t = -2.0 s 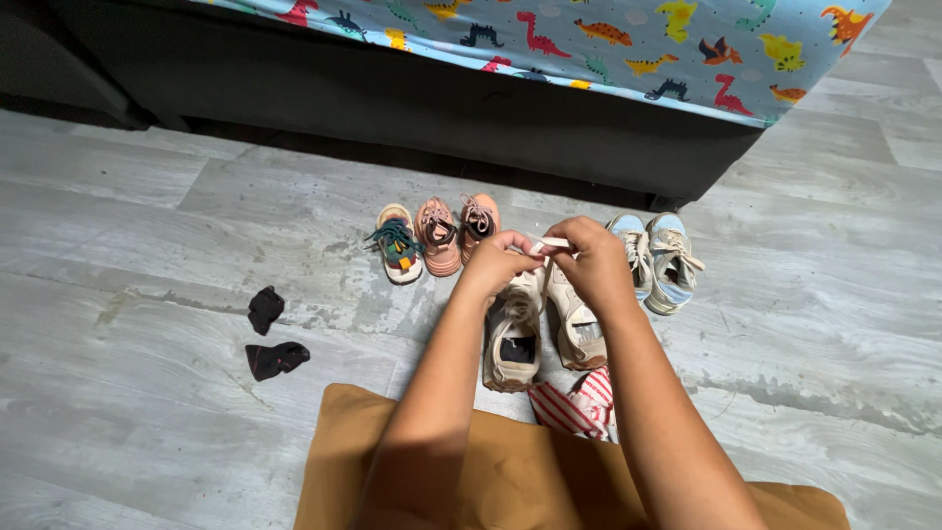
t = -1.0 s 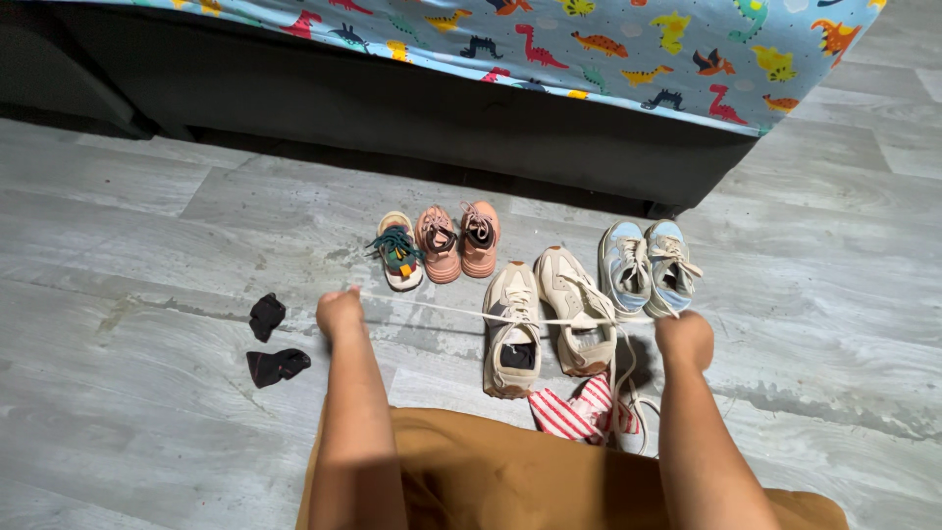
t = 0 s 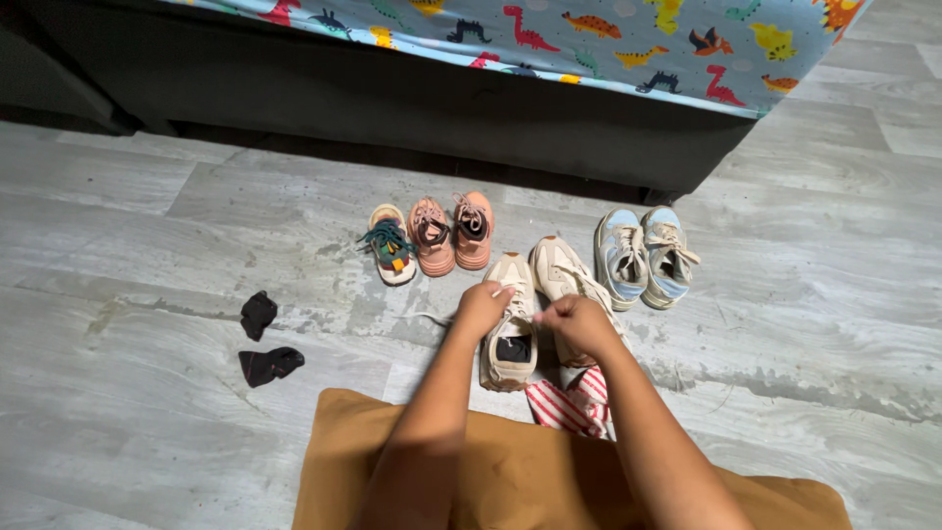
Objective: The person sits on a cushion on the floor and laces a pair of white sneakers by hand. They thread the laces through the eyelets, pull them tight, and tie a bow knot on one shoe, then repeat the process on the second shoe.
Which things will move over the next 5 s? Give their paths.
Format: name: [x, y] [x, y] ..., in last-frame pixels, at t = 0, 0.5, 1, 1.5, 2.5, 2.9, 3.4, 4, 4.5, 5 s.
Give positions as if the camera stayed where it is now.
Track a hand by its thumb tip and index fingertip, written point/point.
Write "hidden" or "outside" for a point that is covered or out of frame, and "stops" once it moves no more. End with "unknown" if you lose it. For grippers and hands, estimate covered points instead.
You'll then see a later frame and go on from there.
white sneaker: [509, 324] [509, 324] [509, 324] [509, 324] [509, 324] [509, 324] [509, 324] [509, 324] [508, 317] [519, 276]
white sneaker: [565, 289] [565, 289] [565, 289] [565, 289] [565, 289] [565, 289] [565, 289] [565, 289] [572, 288] [583, 265]
white shoelace: [520, 311] [521, 293] [523, 298] [516, 300] [511, 309] [513, 313] [512, 310] [510, 310] [519, 239] [519, 239]
left hand: [513, 290]/[505, 294] [512, 287]/[525, 277] [519, 300]/[528, 283] [512, 304]/[504, 280] [482, 286]/[467, 279] [473, 291]/[471, 281] [464, 299]/[460, 295] [455, 302]/[456, 298] [504, 352]/[493, 357] [499, 312]/[501, 317]
right hand: [538, 317]/[543, 320] [541, 288]/[529, 279] [533, 290]/[527, 292] [527, 306]/[529, 300] [559, 324]/[569, 326] [569, 331]/[577, 327] [560, 302]/[564, 302] [573, 319]/[578, 317] [589, 314]/[606, 306] [602, 313]/[604, 315]

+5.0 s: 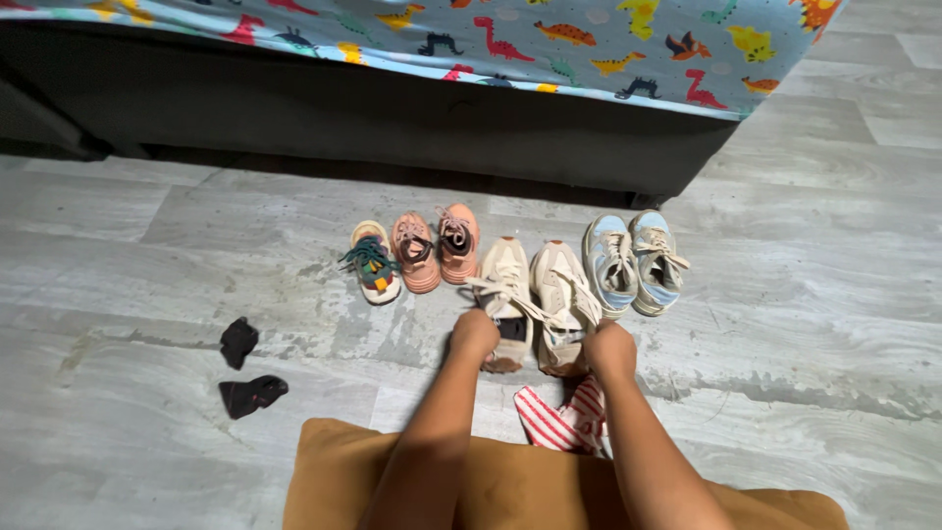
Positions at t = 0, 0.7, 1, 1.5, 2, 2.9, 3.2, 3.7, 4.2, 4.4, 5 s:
white sneaker: [503, 299] [518, 253] stops
white sneaker: [561, 306] [572, 305] [565, 330] [554, 410] [551, 429] [515, 368] [513, 366] [516, 369] [511, 359] stops
white shoelace: [581, 297] [581, 297] [581, 297] [586, 459] [579, 475] [543, 399] [524, 378] [526, 379] [527, 356] [537, 364] [491, 344]
left hand: [487, 331]/[490, 335] [560, 328]/[529, 289] [533, 352]/[527, 344] [515, 417]/[516, 405] [517, 434]/[519, 421] [490, 380]/[486, 358] [513, 385]/[481, 315] [516, 329]/[513, 322] [503, 299]/[506, 299] [517, 319]/[510, 312] [391, 266]/[395, 261]
right hand: [591, 328]/[593, 329] [591, 345]/[591, 331] [584, 370]/[586, 351] [563, 361]/[568, 355] [550, 376]/[548, 369] [523, 340]/[522, 318] [523, 323]/[522, 316] [524, 317]/[523, 316] [526, 313]/[525, 314] stops

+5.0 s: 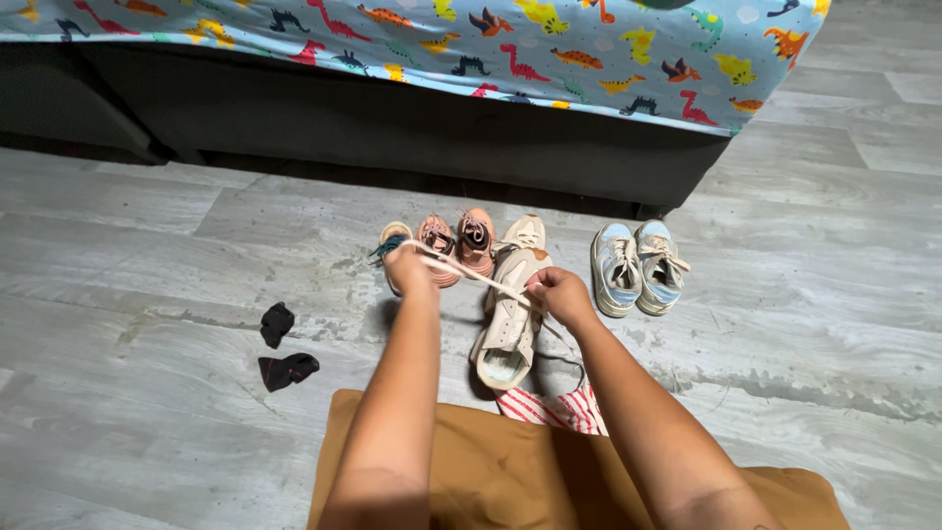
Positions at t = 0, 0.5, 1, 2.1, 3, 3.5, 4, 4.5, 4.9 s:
white shoelace: [493, 284] [492, 297] [515, 298] [511, 302] [515, 305] [513, 302] [558, 331] [513, 301] [522, 303]
left hand: [408, 246]/[412, 242] [464, 278]/[454, 259] [515, 301]/[503, 299] stops
right hand: [530, 286]/[530, 286] [525, 291]/[524, 289] [521, 295]/[524, 292] [520, 301]/[529, 301] [518, 301]/[521, 295] [515, 304]/[523, 300] [559, 328]/[556, 334] [515, 303]/[519, 298] [528, 304]/[535, 316]

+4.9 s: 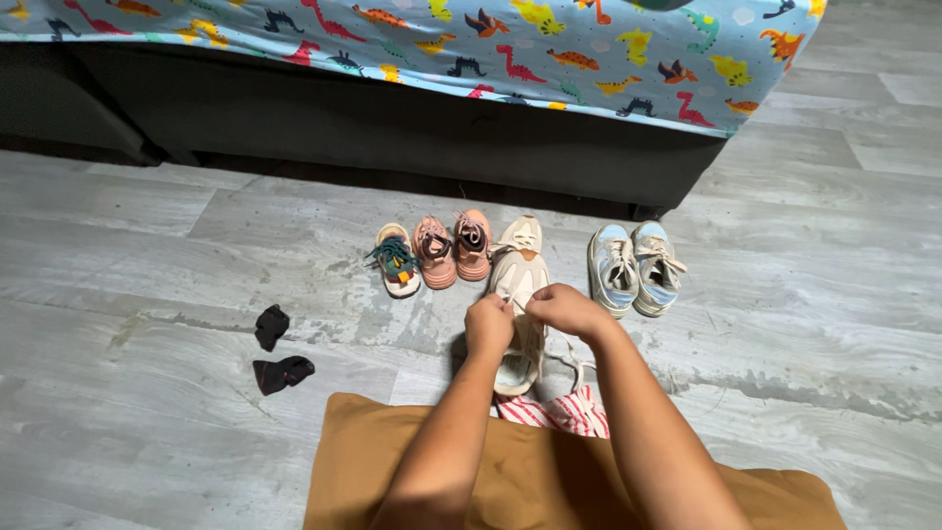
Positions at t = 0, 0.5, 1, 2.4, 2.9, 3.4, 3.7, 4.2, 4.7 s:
white shoelace: [523, 306] [551, 313] [521, 305] [551, 331] [547, 329] [549, 332] [541, 316] [516, 302] [514, 304]
left hand: [511, 303]/[505, 308] [515, 303]/[509, 307] [516, 304]/[504, 288] [511, 312]/[503, 307] [507, 312]/[502, 308] [505, 309]/[503, 302] [509, 306]/[506, 291] [511, 306]/[510, 293] [507, 306]/[503, 302]
right hand: [529, 308]/[536, 320] [578, 313]/[579, 319] [531, 297]/[536, 292] [517, 291]/[511, 287] [517, 298]/[512, 287] [513, 303]/[509, 296] [518, 282]/[514, 268] [521, 307]/[526, 303] [520, 317]/[528, 318]

